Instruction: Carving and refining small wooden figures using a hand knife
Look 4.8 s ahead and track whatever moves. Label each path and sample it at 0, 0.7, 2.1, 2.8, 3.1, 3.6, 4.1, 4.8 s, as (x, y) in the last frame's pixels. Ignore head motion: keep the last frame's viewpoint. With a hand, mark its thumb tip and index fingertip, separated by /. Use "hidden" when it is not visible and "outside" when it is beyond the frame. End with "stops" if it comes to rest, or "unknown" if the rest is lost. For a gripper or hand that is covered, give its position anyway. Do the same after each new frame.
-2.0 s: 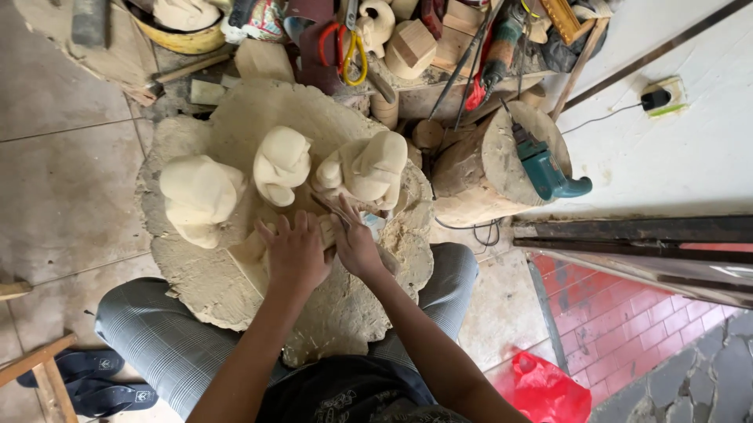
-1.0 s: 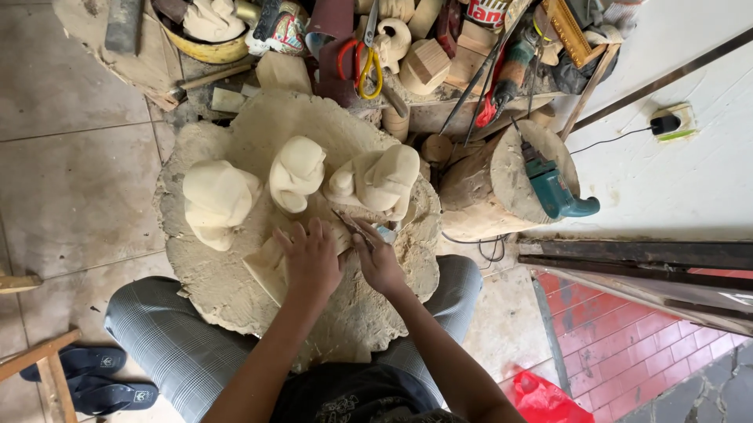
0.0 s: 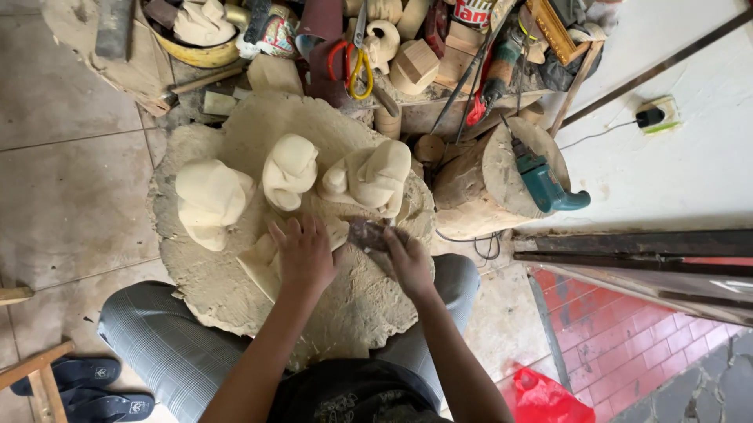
small pale wooden figure with dark cut lines: (291, 250) (286, 261) (282, 265) (287, 266) (288, 262) (284, 261) (283, 261) (283, 254)
worn maroon sandpaper with white creases: (368, 235) (382, 246) stops
folded dark brown sandpaper: (376, 230) (373, 233) (370, 233) (348, 223) (348, 232) (359, 232) (344, 239) (343, 235)
left hand: (342, 249)/(315, 230) (328, 257)/(302, 240) (332, 261)/(306, 235) (332, 253)/(309, 237) (318, 246)/(311, 232) (339, 260)/(307, 235) (335, 261)/(306, 237) (324, 256)/(306, 237)
right hand: (386, 240)/(376, 239) (385, 228)/(380, 221) (358, 239)/(348, 218) (333, 233)/(341, 214) (341, 256)/(354, 226) (362, 238)/(366, 236) (328, 236)/(326, 225) (337, 242)/(328, 227)

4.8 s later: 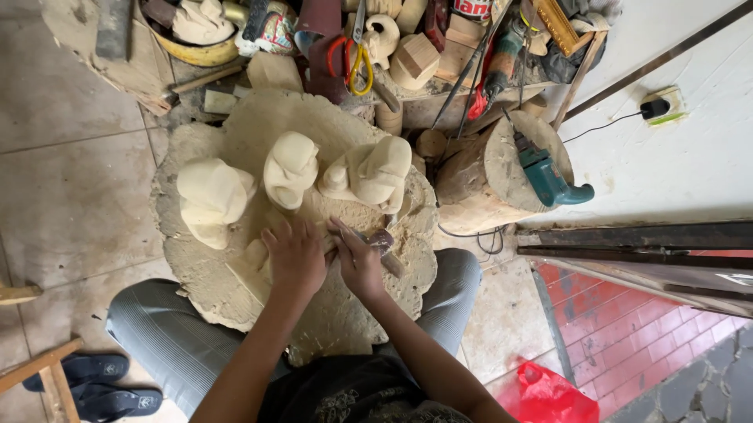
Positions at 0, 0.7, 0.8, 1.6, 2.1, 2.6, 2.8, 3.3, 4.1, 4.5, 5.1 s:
left hand: (325, 253)/(307, 234) (335, 255)/(307, 230) (336, 255)/(308, 232) (328, 252)/(307, 222) stops
right hand: (337, 238)/(328, 224) (337, 239)/(330, 230) (345, 241)/(337, 238) (338, 239)/(333, 232) (328, 224)/(326, 217) (334, 234)/(326, 228) (331, 220)/(324, 222) (328, 222)/(323, 221) (331, 222)/(326, 228) (331, 222)/(325, 225) (340, 243)/(335, 229)

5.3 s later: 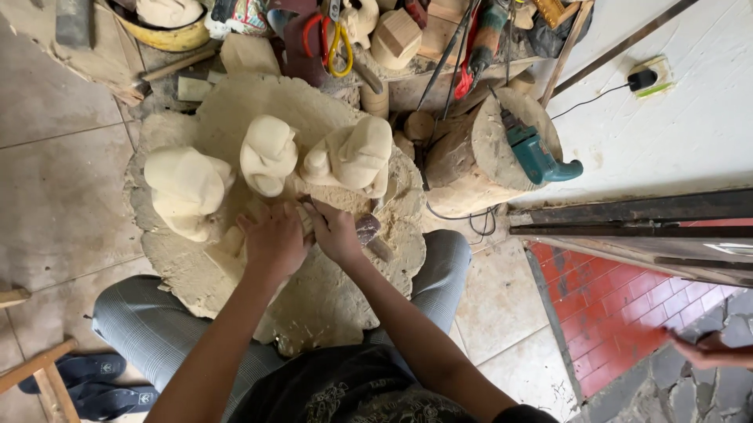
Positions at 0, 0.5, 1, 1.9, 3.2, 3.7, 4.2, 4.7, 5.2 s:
small pale wooden figure with dark cut lines: (261, 236) (262, 238) (263, 243) (263, 242) (328, 240) (328, 243) (321, 237) (298, 234) (307, 228)
folded dark brown sandpaper: (312, 208) (315, 213) (326, 225) (331, 232) (356, 234) (357, 232) (336, 209) (338, 186) (325, 211)
left hand: (313, 234)/(286, 206) (314, 238)/(288, 209) (315, 239)/(290, 210) (313, 247)/(288, 209) (346, 251)/(314, 220) (314, 231)/(332, 211) (306, 244)/(312, 214) (288, 248)/(272, 219) (295, 206)/(306, 208)
right hand: (308, 204)/(304, 193) (306, 219)/(301, 209) (322, 232)/(317, 228) (328, 238)/(320, 229) (355, 237)/(342, 240) (352, 235)/(340, 238) (347, 215)/(326, 197) (353, 182)/(337, 175) (309, 227)/(317, 200)

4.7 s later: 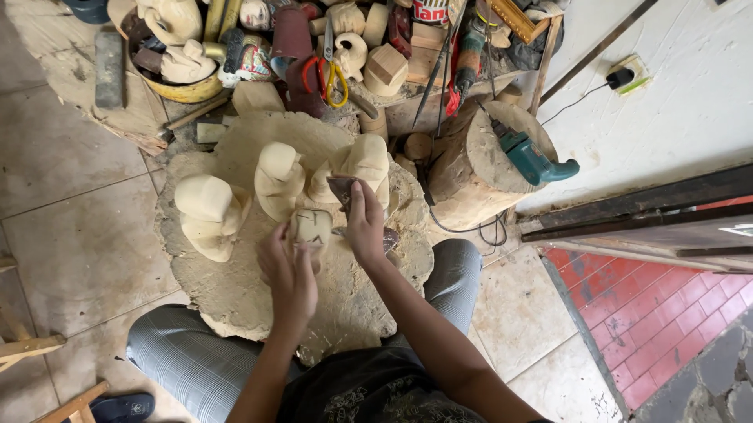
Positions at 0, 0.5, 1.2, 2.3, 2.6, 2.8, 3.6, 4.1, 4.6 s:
folded dark brown sandpaper: (342, 190) (333, 212) (324, 200) (317, 202) (319, 202) (321, 204) (315, 198) (321, 200) (319, 191)
left hand: (302, 243)/(286, 223) (306, 209)/(315, 211) (309, 221)/(315, 216) stops
right hand: (356, 184)/(341, 181) (319, 226)/(324, 203) (319, 201)/(318, 236) (316, 201)/(308, 227) (319, 203)/(308, 231) (326, 211)/(310, 195) (313, 195)/(303, 220) (315, 194)/(313, 230) (314, 198)/(306, 192)

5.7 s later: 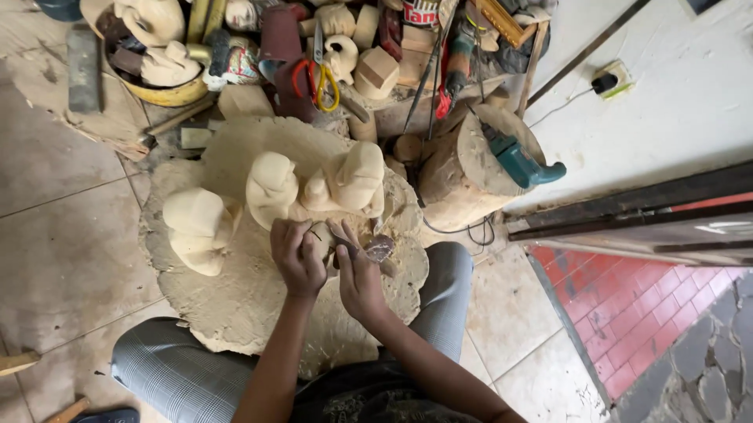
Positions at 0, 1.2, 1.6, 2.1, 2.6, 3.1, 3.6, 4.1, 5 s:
folded dark brown sandpaper: (345, 241) (325, 212) (338, 222) (329, 218) (327, 217) (317, 212) (316, 212) (355, 250) (375, 251)
left hand: (308, 234)/(315, 226) (309, 233)/(316, 228) (306, 229)/(314, 223) (307, 233)/(316, 227) (307, 234)/(316, 230) (305, 228)/(311, 225) (307, 231)/(314, 233) (305, 226)/(313, 223) (314, 220)/(317, 221)
right hand: (339, 235)/(324, 255) (318, 202)/(308, 226) (336, 221)/(319, 226) (327, 217)/(310, 236) (324, 212)/(306, 225) (318, 205)/(307, 218) (307, 211)/(305, 226) (360, 258)/(341, 261) (378, 248)/(364, 244)

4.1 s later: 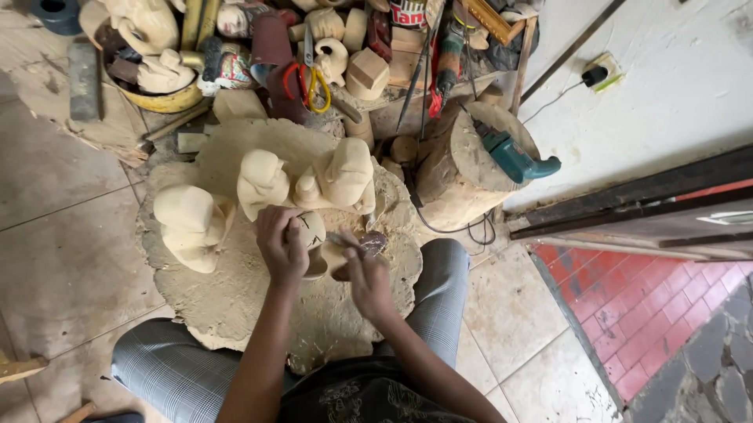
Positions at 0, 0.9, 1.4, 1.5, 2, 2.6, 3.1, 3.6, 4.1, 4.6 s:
small pale wooden figure with dark cut lines: (306, 239) (298, 242) (289, 238) (294, 236) (309, 233) (302, 236) stops
folded dark brown sandpaper: (342, 241) (364, 243) (343, 242) (343, 239) (340, 220) (330, 237) (305, 203) (293, 198) (288, 198) (310, 211)
left hand: (294, 220)/(303, 217) (302, 213)/(305, 214) (269, 202)/(287, 210) (276, 208)/(292, 213) (293, 217)/(299, 212) (303, 232)/(302, 215) stops
right hand: (346, 248)/(330, 252) (366, 239)/(352, 236) (342, 243)/(337, 245) (340, 241)/(338, 244) (333, 216)/(335, 210) (325, 251)/(323, 222) (300, 213)/(294, 188) (294, 203)/(285, 194) (290, 203)/(281, 195) (310, 226)/(309, 195)

